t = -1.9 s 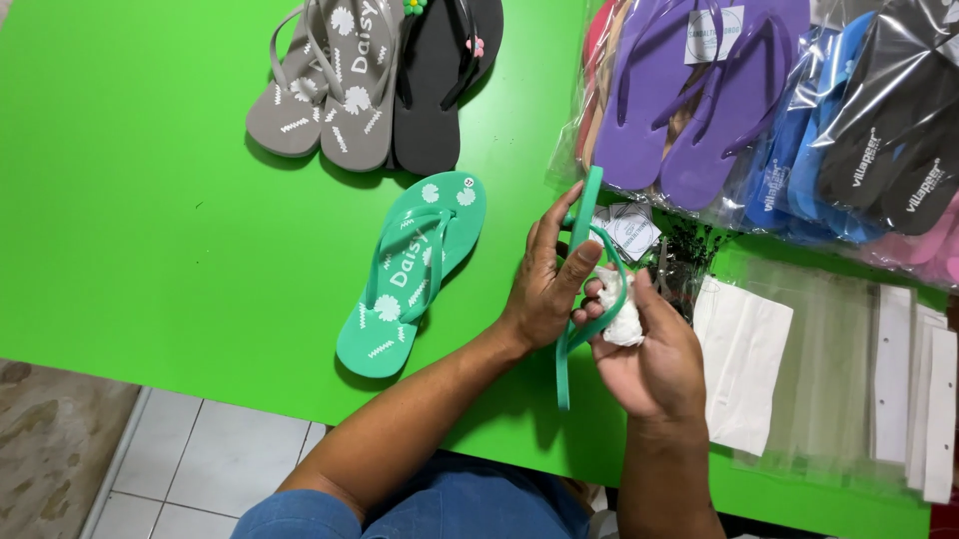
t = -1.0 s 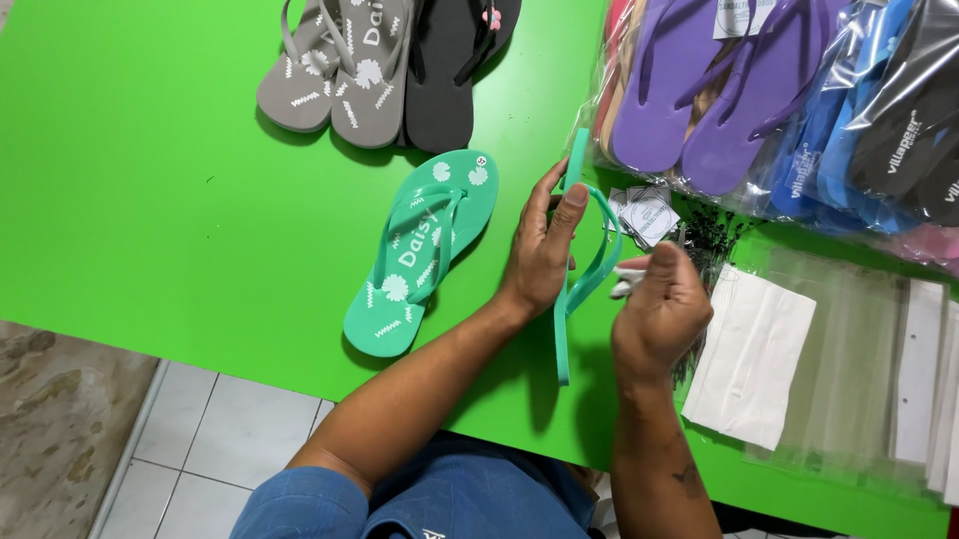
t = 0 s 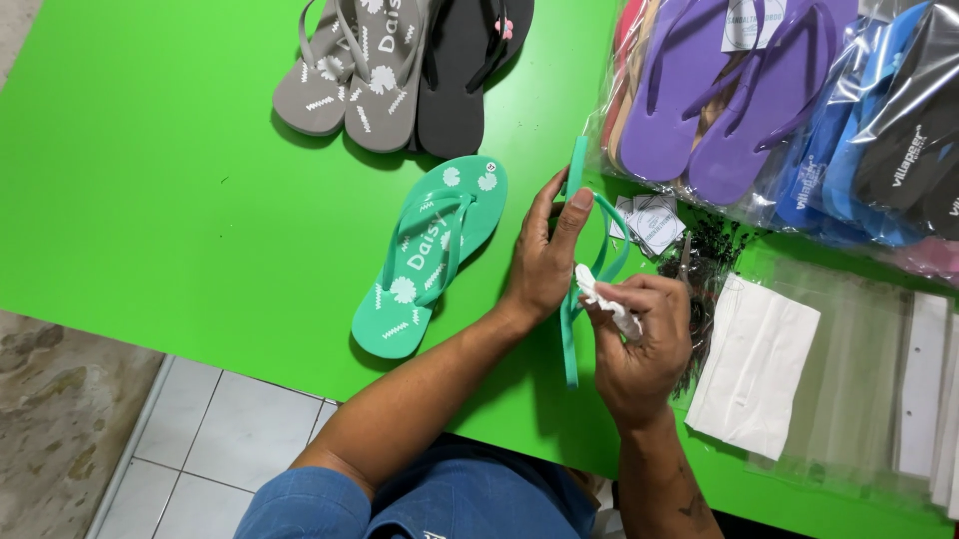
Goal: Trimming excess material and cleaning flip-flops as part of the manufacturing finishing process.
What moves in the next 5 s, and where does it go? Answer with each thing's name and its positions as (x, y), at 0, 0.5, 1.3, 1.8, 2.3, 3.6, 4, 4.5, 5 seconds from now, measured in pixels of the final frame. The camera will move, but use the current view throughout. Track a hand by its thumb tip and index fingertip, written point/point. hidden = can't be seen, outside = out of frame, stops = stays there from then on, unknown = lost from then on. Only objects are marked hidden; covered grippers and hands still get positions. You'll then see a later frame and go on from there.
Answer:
green Daisy flip-flop: (575, 266) (603, 285) (599, 285) (587, 293) (588, 281) (590, 268) (586, 252) (567, 238) (584, 260)
crumpled white tissue: (605, 301) (683, 225) (671, 206) (662, 210) (664, 221) (661, 231) (589, 267) (573, 358) (577, 380)
left hand: (583, 194)/(569, 172) (636, 216)/(655, 245) (636, 197)/(666, 224) (645, 203)/(665, 228) (634, 185)/(662, 225) (605, 183)/(638, 209) (570, 173)/(607, 184) (535, 161)/(598, 173) (584, 207)/(586, 187)
right hand: (594, 288)/(611, 283) (660, 210)/(672, 208) (680, 222)/(688, 187) (665, 251)/(659, 204) (666, 225)/(673, 198) (655, 230)/(669, 216) (591, 271)/(600, 248) (568, 370)/(573, 346) (573, 391)/(582, 373)

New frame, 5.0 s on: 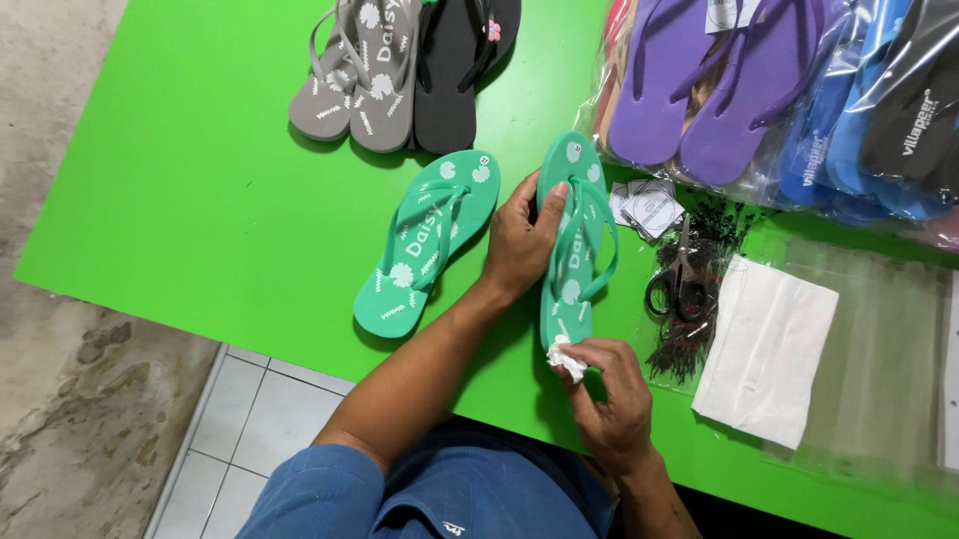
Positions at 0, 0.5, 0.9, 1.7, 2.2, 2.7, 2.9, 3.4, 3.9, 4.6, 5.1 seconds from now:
green Daisy flip-flop: (574, 244) (609, 247) (609, 247) (598, 247) (569, 242) stops
green Daisy flip-flop: (426, 243) (426, 243) (434, 266) (477, 293) (498, 314) (505, 332) (512, 327) (519, 319) (516, 317) (498, 296) (516, 284)
crumpled white tissue: (565, 358) (554, 355) (565, 352) (649, 272) (584, 278) (588, 279) (589, 256) (551, 277) (576, 276) (552, 302) (558, 307)
left hand: (562, 189)/(568, 171) (485, 207)/(462, 164) (427, 231)/(406, 235) (463, 269)/(438, 281) (481, 292)/(458, 289) (512, 280)/(504, 285) (521, 277)/(517, 276) (514, 286)/(516, 249) (513, 276)/(514, 240) (490, 249)/(486, 219) (504, 247)/(507, 239)
right hand: (562, 369)/(569, 350) (569, 370)/(558, 343) (571, 363)/(567, 333) (630, 247)/(640, 254) (548, 251)/(545, 256) (599, 257)/(570, 243) (590, 264)/(587, 222) (571, 267)/(556, 276) (566, 277)/(554, 290) (541, 295)/(533, 312) (588, 283)/(554, 301)

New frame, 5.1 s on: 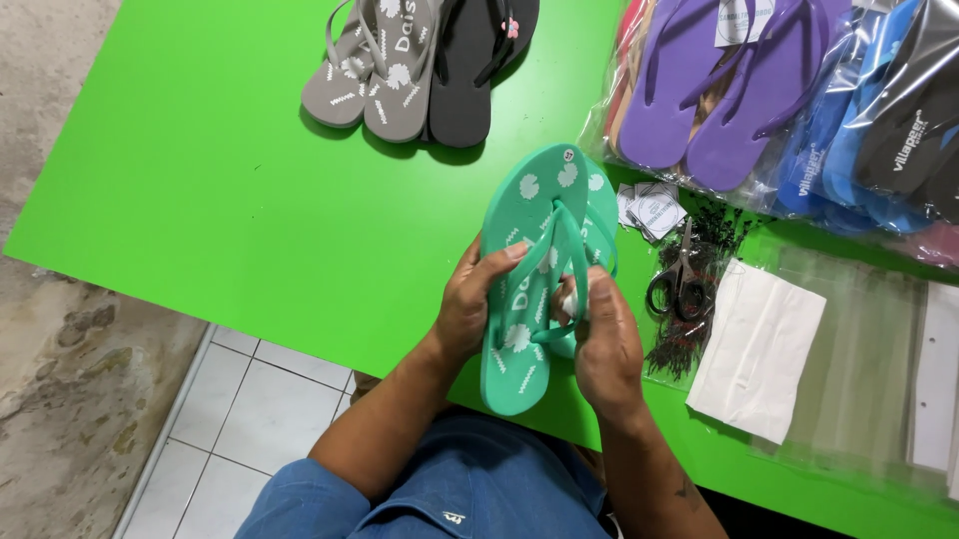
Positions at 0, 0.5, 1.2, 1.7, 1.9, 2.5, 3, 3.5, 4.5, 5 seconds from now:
green Daisy flip-flop: (532, 280) (531, 285) (516, 272) (535, 292) (544, 299) (522, 266) (541, 268) (551, 275) (525, 260) (524, 260)
crumpled white tissue: (571, 304) (595, 252) (564, 293) (604, 247) (585, 267) (576, 301) (605, 289) (593, 291) (548, 315) (591, 311)
left hand: (526, 244)/(528, 236) (546, 240)/(542, 249) (528, 254)/(525, 242) (542, 263)/(531, 268) (565, 266)/(554, 269) (521, 225)/(516, 234) (550, 263)/(534, 199) (565, 280)/(538, 197) (549, 230)/(501, 174) (555, 237)/(496, 179)
right hand: (602, 282)/(566, 298) (589, 267)/(600, 240) (563, 292)/(568, 277) (614, 240)/(607, 231) (603, 243)/(571, 243) (605, 275)/(571, 311) (619, 279)/(598, 263) (616, 266)/(583, 264) (552, 320)/(560, 310) (577, 310)/(585, 299)

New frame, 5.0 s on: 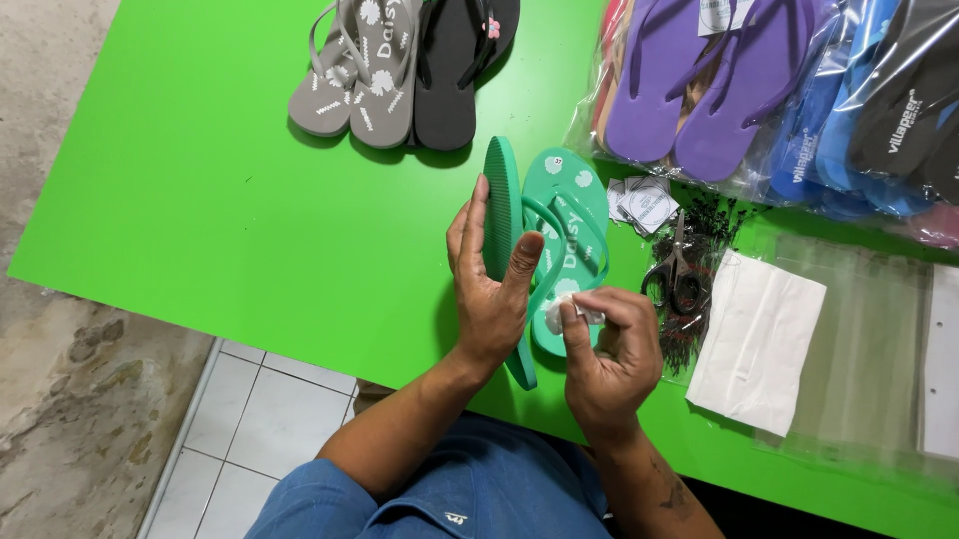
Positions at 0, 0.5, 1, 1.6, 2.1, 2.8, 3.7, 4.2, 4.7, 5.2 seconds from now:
green Daisy flip-flop: (509, 262) (518, 271) (541, 278) (511, 254) (488, 228) (499, 238) (554, 329) (560, 377) (548, 382) (538, 346)
crumpled white tissue: (578, 310) (586, 277) (567, 270) (547, 262) (533, 296) (529, 308) (633, 289) (664, 286) (657, 274) (651, 263)
left hand: (538, 238)/(479, 181) (539, 262)/(491, 193) (590, 317)/(520, 215) (532, 256)/(482, 176) (521, 220)/(454, 148) (531, 232)/(469, 156) (554, 282)/(546, 299) (568, 329)/(557, 346) (560, 333)/(552, 351) (538, 289)/(529, 316)
right hand: (564, 310)/(573, 298) (584, 275)/(586, 261) (570, 265)/(564, 238) (566, 245)/(537, 273) (514, 293)/(527, 307) (528, 313)/(524, 315) (618, 276)/(594, 285) (651, 273)/(649, 263) (646, 228)/(625, 279) (668, 234)/(640, 248)

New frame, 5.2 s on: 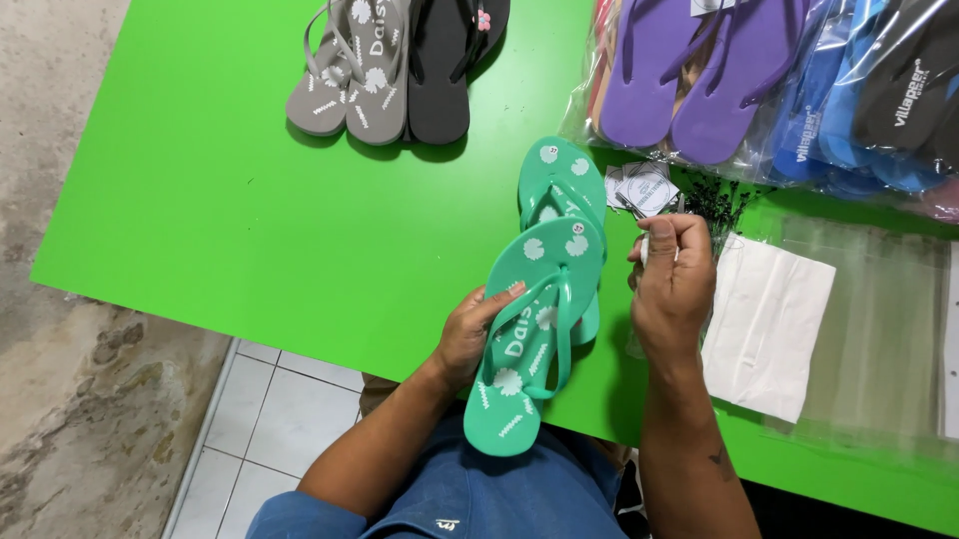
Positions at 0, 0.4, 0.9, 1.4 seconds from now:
green Daisy flip-flop: (532, 335) (532, 316) (527, 309) (515, 297)
crumpled white tissue: (644, 250) (562, 303) hidden hidden
thin black tag fastener: (634, 211) (557, 274) hidden hidden
left hand: (530, 279)/(523, 306) (534, 260)/(520, 297) (519, 247)/(517, 281) (489, 249)/(517, 247)
right hand: (660, 220)/(634, 235) (557, 272)/(547, 287) (585, 235)/(568, 299) (577, 255)/(561, 310)

